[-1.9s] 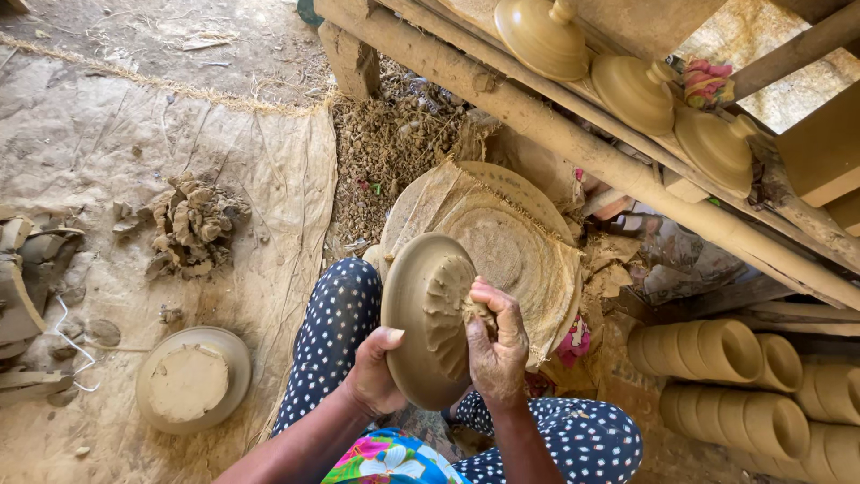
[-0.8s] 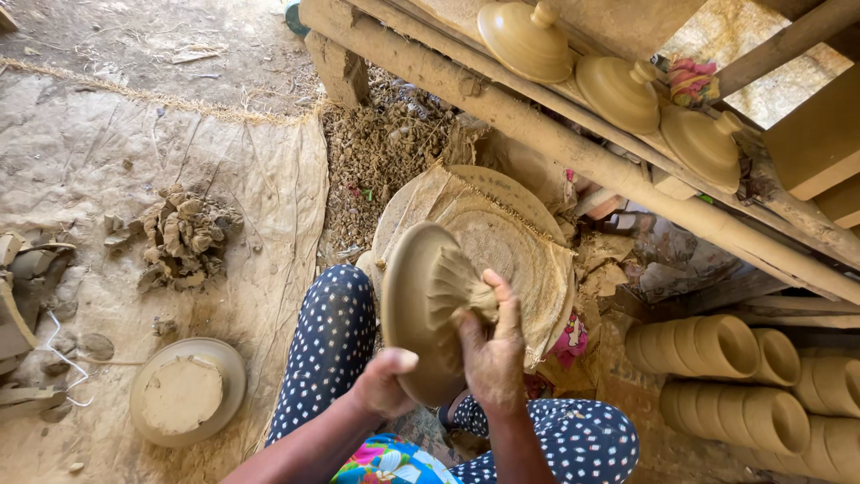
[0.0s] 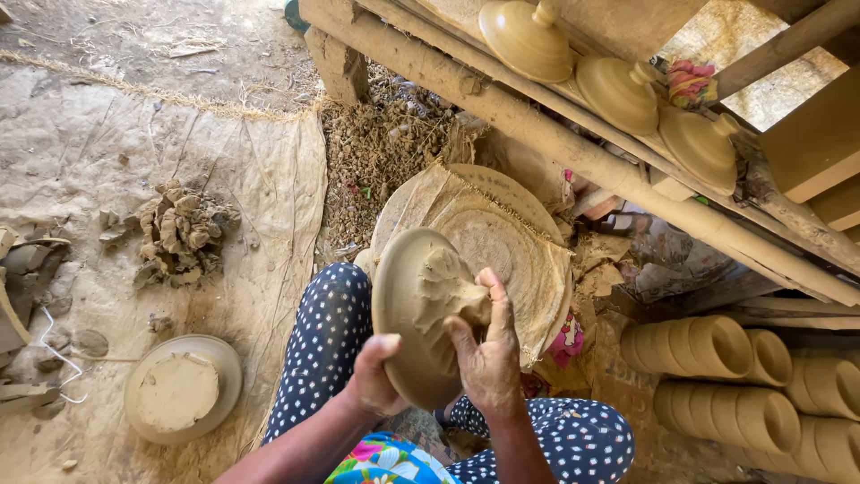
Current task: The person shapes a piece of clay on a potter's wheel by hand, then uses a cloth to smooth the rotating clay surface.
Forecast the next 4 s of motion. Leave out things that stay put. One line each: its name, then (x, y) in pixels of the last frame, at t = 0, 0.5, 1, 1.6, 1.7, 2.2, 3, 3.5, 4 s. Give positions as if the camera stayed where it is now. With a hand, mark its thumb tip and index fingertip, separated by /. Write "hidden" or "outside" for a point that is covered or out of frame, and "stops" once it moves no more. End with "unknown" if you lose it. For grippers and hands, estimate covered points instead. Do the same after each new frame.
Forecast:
wet clay lid with knob: (425, 316) (422, 320) (433, 311) (421, 318) (428, 308) (430, 312) (436, 314) (434, 313) (449, 322)
left hand: (391, 331)/(452, 319) (377, 310)/(435, 299) (424, 383)/(470, 335) (399, 334)/(448, 324) (415, 351)/(455, 332) (396, 320)/(451, 308) (400, 326)/(455, 311) (405, 333)/(454, 317) (394, 335)/(455, 311)
right hand: (451, 315)/(489, 274) (458, 309)/(472, 269) (485, 299)/(486, 273) (453, 318)/(480, 268) (467, 293)/(476, 265) (470, 295)/(476, 259) (471, 296)/(480, 261) (485, 332)/(525, 249) (493, 333)/(550, 274)

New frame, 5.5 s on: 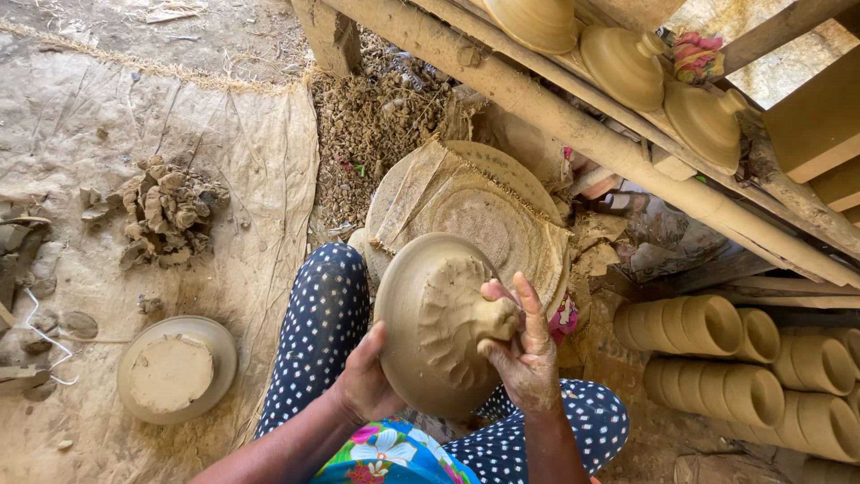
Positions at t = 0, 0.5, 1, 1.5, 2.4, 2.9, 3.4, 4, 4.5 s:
wet clay lid with knob: (441, 324) (440, 327) (440, 335) (435, 331) (427, 336) (427, 355) (426, 343) (424, 355) (424, 356)
left hand: (364, 326)/(437, 316) (363, 322)/(441, 322) (360, 318)/(439, 325) (361, 309)/(434, 313) (350, 307)/(429, 309) (359, 299)/(430, 310) (365, 318)/(422, 317) (341, 295)/(429, 306) (340, 296)/(424, 312)
right hand: (483, 351)/(519, 284) (484, 348)/(523, 274) (483, 344)/(518, 274) (471, 342)/(510, 273) (466, 346)/(483, 289) (470, 377)/(458, 315) (476, 340)/(457, 305) (462, 351)/(460, 302) (466, 370)/(461, 307)

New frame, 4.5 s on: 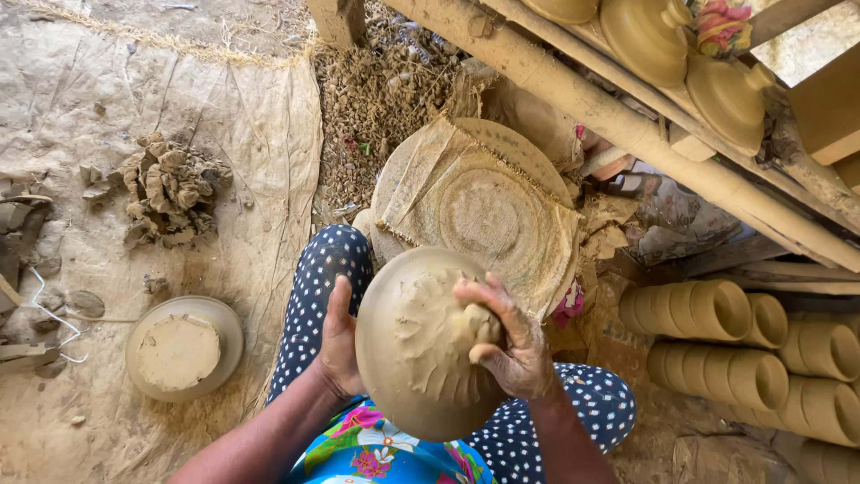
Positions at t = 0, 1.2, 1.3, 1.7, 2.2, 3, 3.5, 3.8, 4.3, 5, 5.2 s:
wet clay lid with knob: (430, 342) (427, 344) (423, 329) (417, 328) (421, 330) (426, 342) (419, 323) (419, 325) (424, 338) (425, 334) (428, 319)
left hand: (344, 279)/(430, 296) (343, 291)/(428, 303) (332, 300)/(423, 304) (353, 317)/(408, 306) (351, 309)/(407, 303) (348, 292)/(426, 297) (355, 318)/(412, 307) (359, 319)/(412, 310) (337, 287)/(427, 295) (342, 296)/(424, 301) (352, 303)/(414, 295)
right hand: (474, 357)/(469, 292) (462, 347)/(464, 304) (475, 346)/(497, 274) (451, 350)/(464, 301) (460, 370)/(447, 309) (459, 347)/(465, 283) (473, 334)/(454, 307) (480, 330)/(455, 308) (463, 343)/(470, 288) (465, 347)/(478, 281) (455, 348)/(470, 297)

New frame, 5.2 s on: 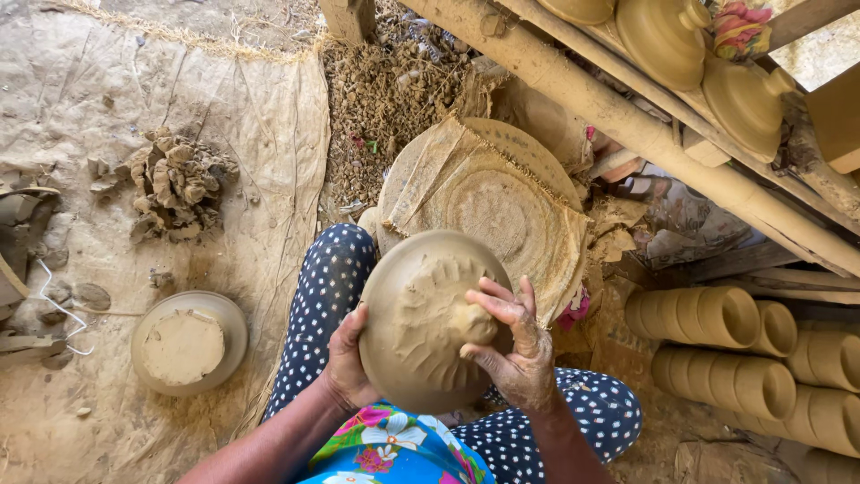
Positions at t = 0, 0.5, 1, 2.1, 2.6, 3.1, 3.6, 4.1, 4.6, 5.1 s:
wet clay lid with knob: (434, 321) (431, 328) (428, 323) (431, 347) (431, 335) (439, 354) (436, 353) (453, 330) (487, 228) (485, 235)
left hand: (358, 304)/(420, 296) (351, 302)/(416, 293) (338, 297)/(425, 300) (356, 292)/(426, 305) (362, 313)/(413, 305) (380, 320)/(430, 320) (380, 326)/(430, 326) (396, 266)/(445, 292) (317, 231)/(355, 240) (387, 145)/(372, 143)
right hand: (461, 353)/(478, 301) (463, 352)/(476, 297) (465, 340)/(472, 292) (462, 389)/(455, 316) (468, 373)/(488, 299) (476, 412)/(464, 335) (472, 407)/(487, 297) (475, 326)/(488, 283) (493, 223)/(513, 201) (541, 246)/(542, 224)

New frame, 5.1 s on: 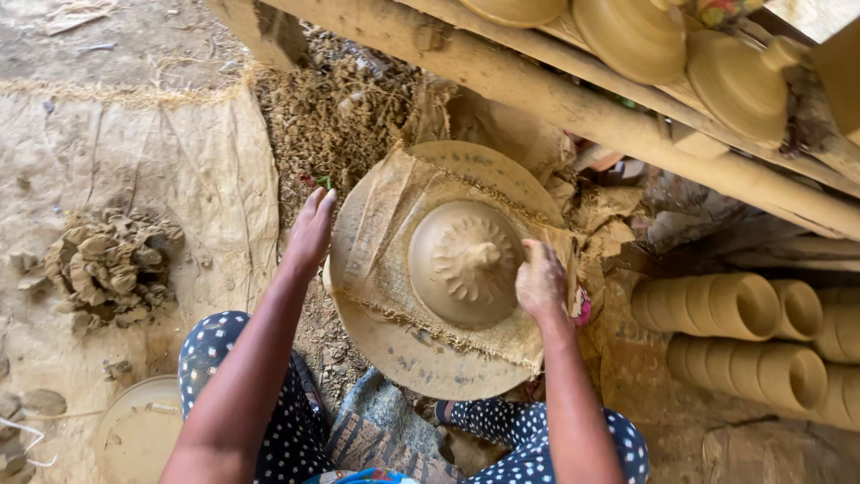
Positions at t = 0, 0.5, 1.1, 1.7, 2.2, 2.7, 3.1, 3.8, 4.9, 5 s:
burlap-covered potter's wheel: (451, 270) (462, 266) (475, 264) (465, 261) (464, 264) (458, 263) (454, 267) (452, 266) (467, 265) (469, 265)
left hand: (330, 193)/(318, 187) (336, 227)/(350, 239) (331, 231)/(300, 216) (362, 305)/(348, 297) (354, 182)/(318, 168) (370, 342)/(348, 338) (357, 178)/(334, 180) (354, 195)/(317, 176) (325, 259)/(313, 250) (340, 206)/(320, 193)
right hand: (531, 269)/(529, 241) (515, 272)/(519, 253) (512, 269)/(516, 259) (512, 274)/(518, 258) (513, 268)/(519, 257) (510, 269)/(518, 254) (508, 270)/(517, 255) stops

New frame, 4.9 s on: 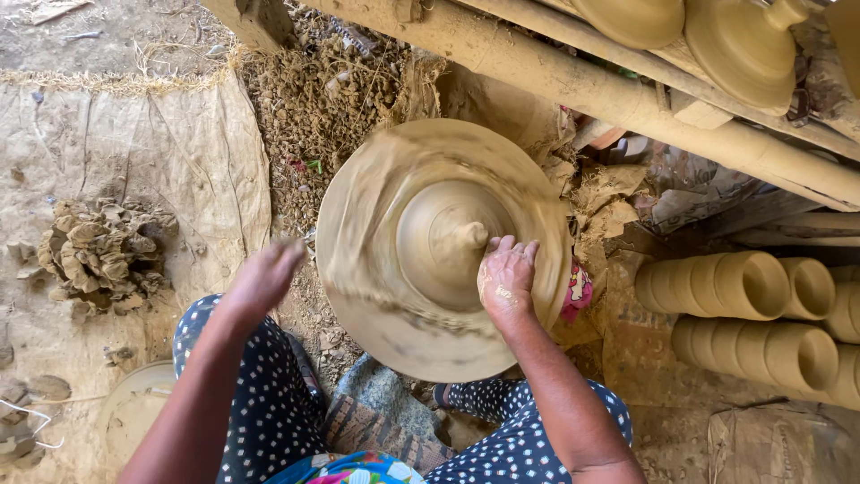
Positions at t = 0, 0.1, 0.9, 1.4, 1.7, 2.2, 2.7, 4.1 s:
burlap-covered potter's wheel: (443, 250) (444, 251) (445, 251) (443, 251) (444, 252) (447, 249) (450, 249) (456, 267)
left hand: (305, 247)/(296, 238) (319, 193)/(301, 180) (406, 411)/(392, 397) (396, 408)/(383, 392) (398, 408)/(385, 393) (401, 408)/(389, 395) (396, 409)/(390, 390) (388, 360)/(399, 346)
right hand: (498, 258)/(504, 246) (496, 259)/(504, 246) (494, 262)/(505, 258) (493, 261)/(504, 258) (497, 264)/(504, 249) (494, 258)/(504, 246) (497, 258)/(507, 250) (436, 288)/(478, 224)

